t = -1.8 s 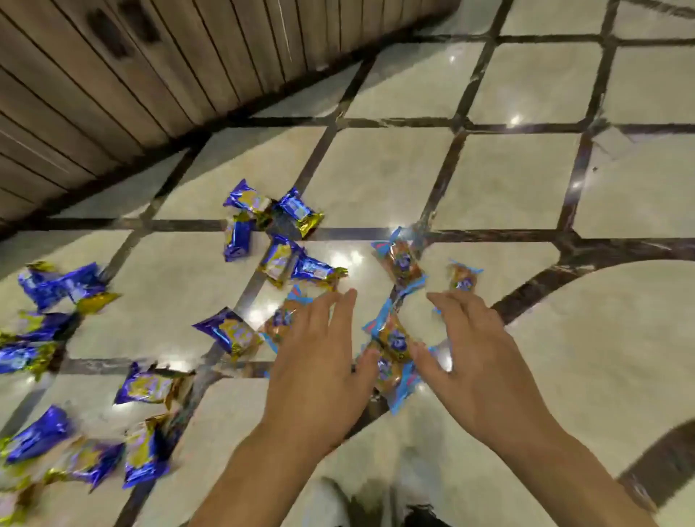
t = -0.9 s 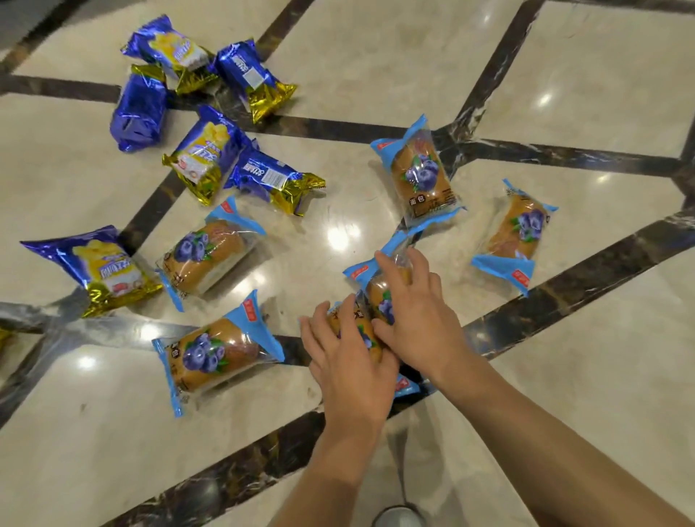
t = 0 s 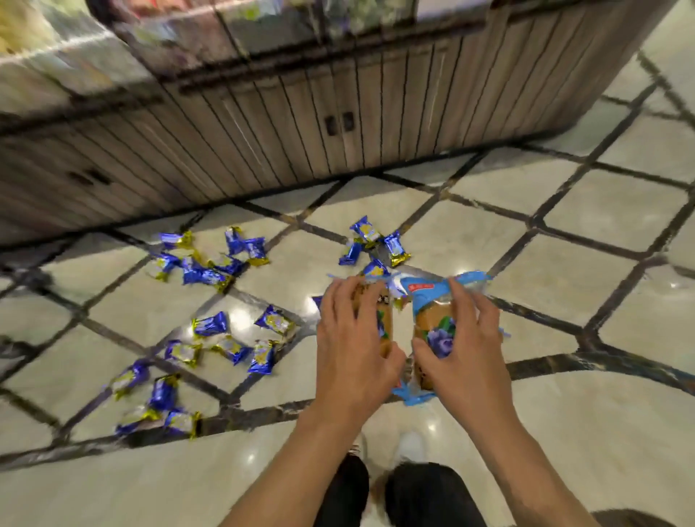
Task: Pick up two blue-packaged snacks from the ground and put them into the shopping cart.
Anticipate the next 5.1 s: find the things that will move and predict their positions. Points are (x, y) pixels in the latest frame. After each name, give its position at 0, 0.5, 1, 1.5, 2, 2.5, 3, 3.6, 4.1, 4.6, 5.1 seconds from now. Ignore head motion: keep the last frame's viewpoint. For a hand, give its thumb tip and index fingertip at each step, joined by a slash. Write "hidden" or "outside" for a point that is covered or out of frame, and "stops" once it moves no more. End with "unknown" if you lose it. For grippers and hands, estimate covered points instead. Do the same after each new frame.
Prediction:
light-blue blueberry bread packet: (371, 331) hidden hidden hidden outside outside outside outside outside outside outside
light-blue blueberry bread packet: (438, 331) outside outside outside outside outside outside outside outside outside outside
left hand: (393, 346)/(378, 286) outside outside outside outside outside outside outside outside outside outside
right hand: (414, 341)/(449, 277) outside outside outside outside outside outside outside outside outside outside

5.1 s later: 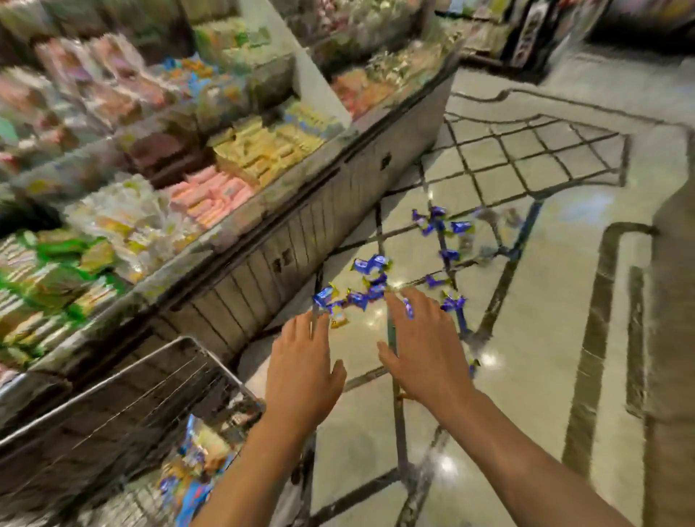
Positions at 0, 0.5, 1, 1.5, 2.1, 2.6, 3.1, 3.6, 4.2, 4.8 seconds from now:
light-blue blueberry bread packet: hidden (487, 214) (487, 214) (487, 214) (487, 214) (487, 214) (487, 214) (485, 213) (488, 192) (535, 86)
light-blue blueberry bread packet: hidden (512, 216) (512, 216) (512, 216) (512, 216) (512, 216) (512, 216) (510, 217) (502, 193) (552, 85)
left hand: (339, 367)/(324, 323) (586, 315)/(568, 273) (618, 211)/(602, 183) (637, 141)/(622, 121) (592, 96)/(578, 84) (556, 106)/(543, 101) (502, 186)/(493, 183) (493, 214)/(482, 207) (493, 193)/(486, 184) (541, 88)/(530, 78)
right hand: (379, 346)/(390, 296) (645, 318)/(652, 277) (658, 214)/(664, 180) (654, 138)/(650, 117) (613, 88)/(609, 75) (567, 107)/(561, 99) (516, 187)/(512, 179) (506, 216)/(503, 209) (498, 191)/(494, 186) (544, 83)/(539, 76)

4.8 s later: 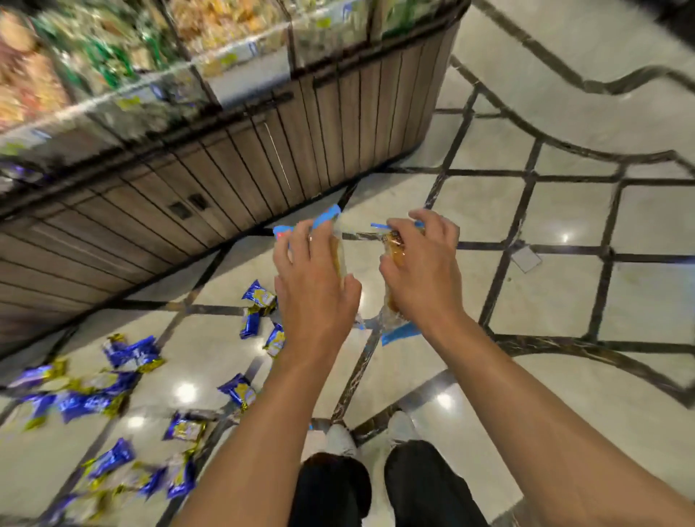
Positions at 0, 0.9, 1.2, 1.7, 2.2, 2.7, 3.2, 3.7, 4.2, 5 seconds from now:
light-blue blueberry bread packet: (320, 266) hidden hidden hidden hidden hidden hidden hidden hidden outside
light-blue blueberry bread packet: (399, 280) hidden hidden hidden hidden hidden hidden hidden hidden outside

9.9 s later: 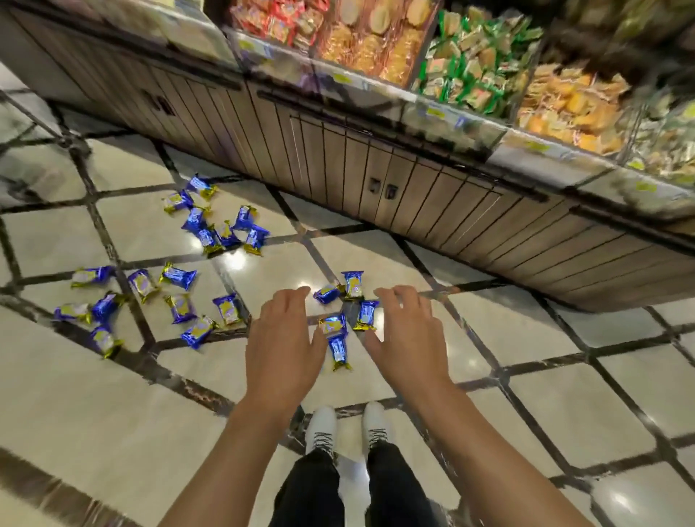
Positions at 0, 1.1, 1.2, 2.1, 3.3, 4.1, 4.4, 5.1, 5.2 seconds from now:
light-blue blueberry bread packet: (303, 360) (303, 360) (307, 358) (301, 341) outside outside outside outside outside
dark-blue and gold foil snack packet: (339, 351) (339, 351) (335, 353) (323, 337) outside outside outside outside outside
left hand: (319, 328)/(307, 288) (318, 350)/(316, 351) (319, 357)/(321, 359) (312, 341)/(297, 323) outside outside outside outside outside
right hand: (367, 331)/(379, 293) (327, 358)/(331, 338) (332, 359)/(330, 339) (321, 339)/(316, 318) outside outside outside outside outside

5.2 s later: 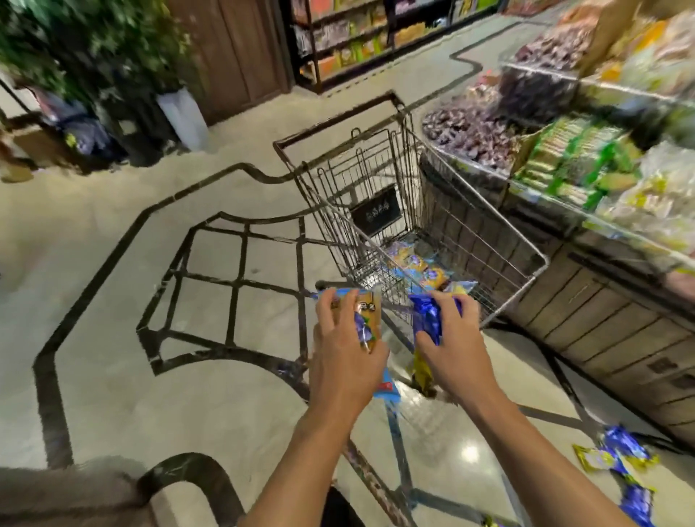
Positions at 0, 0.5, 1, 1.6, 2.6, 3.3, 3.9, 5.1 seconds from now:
light-blue blueberry bread packet: (358, 331) (407, 205) (449, 218) (450, 279) hidden hidden hidden hidden
dark-blue and gold foil snack packet: (430, 331) (451, 205) (492, 226) (478, 293) (497, 244) hidden hidden hidden
left hand: (381, 340)/(361, 292) (420, 213)/(416, 179) (458, 227)/(461, 204) (456, 288)/(461, 271) (507, 236)/(529, 223) outside unknown
right hand: (419, 332)/(428, 293) (445, 222)/(465, 198) (484, 240)/(503, 230) (467, 302)/(486, 295) (533, 261)/(544, 256) outside unknown

